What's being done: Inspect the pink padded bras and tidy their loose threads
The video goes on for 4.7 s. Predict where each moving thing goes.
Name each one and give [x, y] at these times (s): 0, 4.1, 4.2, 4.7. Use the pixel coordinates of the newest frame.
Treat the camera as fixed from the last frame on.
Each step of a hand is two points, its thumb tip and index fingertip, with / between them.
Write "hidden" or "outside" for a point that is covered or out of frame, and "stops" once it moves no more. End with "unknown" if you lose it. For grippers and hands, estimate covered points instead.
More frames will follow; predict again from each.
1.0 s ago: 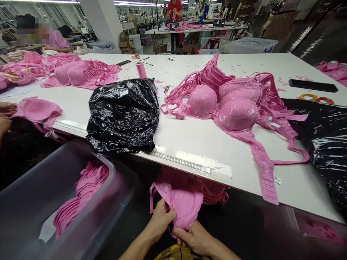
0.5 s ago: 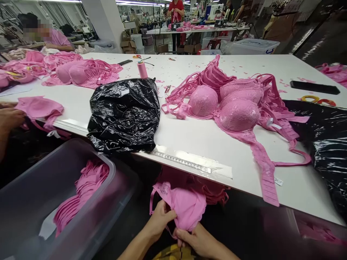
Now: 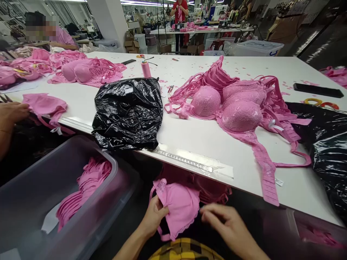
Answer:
pink padded bra: [178, 206] hidden hidden [187, 189]
pink oval foam pad: hidden hidden [118, 163] [180, 206]
small black plastic bag: [128, 114] [120, 115] [126, 113] [126, 113]
right hand: [199, 214]/[197, 219] [167, 132]/[155, 126] [168, 140]/[157, 124] [182, 199]/[181, 199]

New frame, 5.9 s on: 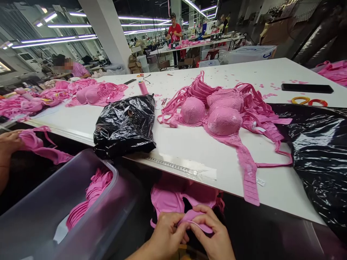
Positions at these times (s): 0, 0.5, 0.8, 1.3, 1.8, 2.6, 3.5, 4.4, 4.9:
pink padded bra: [182, 195] [182, 195] [182, 195] [182, 195] [182, 195] [165, 197] [176, 201] [177, 200] [176, 203]
pink oval foam pad: [195, 220] [192, 227] [189, 231] [196, 229] [182, 232] [202, 206] [211, 226] [213, 222] [215, 225]
left hand: [191, 222]/[194, 231] [195, 230]/[192, 227] [193, 230]/[196, 226] [192, 228]/[192, 229] [186, 234]/[186, 231] [191, 200]/[190, 198] [198, 216]/[196, 212] [198, 211]/[201, 215] [199, 218]/[200, 223]
right hand: [192, 223]/[191, 215] [193, 231]/[187, 228] [198, 232]/[190, 231] [197, 235]/[188, 236] [185, 238]/[186, 247] [202, 206]/[198, 202] [213, 224]/[209, 224] [212, 221]/[210, 220] [212, 224]/[208, 223]

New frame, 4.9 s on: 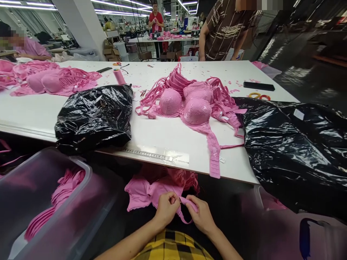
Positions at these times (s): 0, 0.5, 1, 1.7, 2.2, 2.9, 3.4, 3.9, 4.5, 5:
pink padded bra: [156, 192] [154, 192] [154, 192] [152, 192] [149, 190] [150, 189] [153, 193] [155, 189] [154, 187] [152, 186]
pink oval foam pad: [189, 204] [183, 203] [182, 201] [173, 199] [173, 201] hidden hidden hidden hidden hidden
left hand: [176, 200]/[177, 204] [172, 202]/[172, 207] [172, 199]/[172, 206] [163, 204]/[164, 205] [164, 197]/[167, 199] [162, 203]/[167, 202] [149, 202]/[154, 209] [162, 194]/[165, 199] [161, 195]/[159, 199] [160, 197]/[155, 198]
right hand: [186, 203]/[183, 203] [180, 203]/[179, 209] [178, 200]/[177, 202] [171, 198]/[172, 202] [168, 200]/[168, 203] [163, 200]/[164, 201] [166, 201]/[170, 201] unknown

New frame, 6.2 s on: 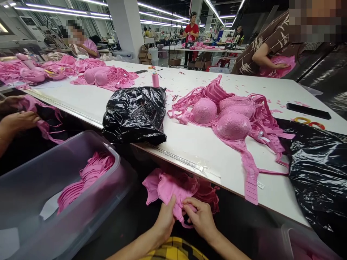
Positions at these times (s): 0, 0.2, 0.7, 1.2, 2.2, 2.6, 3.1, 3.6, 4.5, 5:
pink padded bra: [171, 188] [171, 188] [168, 199] [172, 204] [170, 231] [169, 232] [170, 231] [170, 207] [171, 203] [172, 195]
left hand: [178, 195]/[179, 196] [180, 197]/[182, 194] [187, 209]/[194, 221] [180, 223]/[174, 234] [195, 217]/[182, 217] [195, 221]/[184, 221] [198, 217]/[185, 220] [188, 217]/[188, 218] [181, 218]/[183, 225] [180, 213]/[183, 218]
right hand: [184, 204]/[180, 205] [183, 204]/[179, 201] [183, 205]/[182, 204] [189, 210]/[188, 210] [197, 226]/[191, 230] [194, 225]/[192, 228] [197, 227]/[194, 228] [193, 223]/[193, 223] [187, 231]/[183, 221] [186, 216]/[184, 214]

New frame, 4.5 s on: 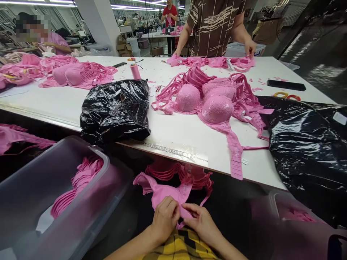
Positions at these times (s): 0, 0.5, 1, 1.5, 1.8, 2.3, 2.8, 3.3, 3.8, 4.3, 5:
pink padded bra: [165, 194] [166, 186] [164, 186] [163, 184] [162, 184] [161, 189] [164, 187] [160, 187] [158, 188] [159, 187] [157, 184]
left hand: [176, 205]/[178, 211] [174, 201]/[178, 205] [169, 197]/[167, 200] [180, 203]/[178, 204] [179, 203]/[177, 204] [182, 209]/[179, 207] [181, 207]/[178, 206] [176, 204]/[172, 207] [170, 198]/[172, 199] [170, 195]/[173, 200] [169, 193]/[171, 197]
right hand: [182, 216]/[178, 208] [180, 203]/[178, 202] [180, 197]/[181, 192] [182, 199]/[177, 201] [179, 193]/[175, 194] [179, 193]/[175, 192] [181, 198]/[178, 201] [176, 195]/[173, 198] [176, 203]/[172, 205] [178, 201]/[178, 204] [170, 192]/[174, 194]

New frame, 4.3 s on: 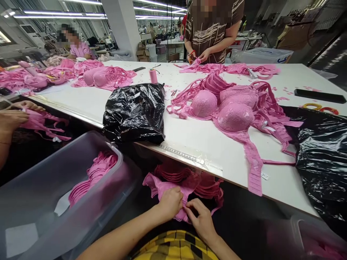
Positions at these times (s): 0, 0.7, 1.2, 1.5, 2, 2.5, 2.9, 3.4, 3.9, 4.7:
pink padded bra: [168, 189] [167, 186] [168, 189] [166, 189] [169, 193] [167, 193] [168, 194] [170, 198] stops
left hand: [179, 199]/[182, 204] [177, 197]/[180, 201] [177, 198]/[179, 203] [178, 197]/[180, 201] [167, 195]/[167, 203] [178, 202]/[178, 200] [184, 215]/[182, 199] [171, 202]/[169, 194] [168, 195]/[168, 190] [171, 201]/[173, 191]
right hand: [187, 207]/[186, 209] [180, 195]/[183, 198] [179, 198]/[181, 196] [176, 196]/[180, 195] [180, 195]/[182, 192] [178, 200]/[178, 196] [176, 202]/[180, 202] [186, 206]/[181, 199] [181, 199]/[180, 190] [180, 195]/[180, 188]

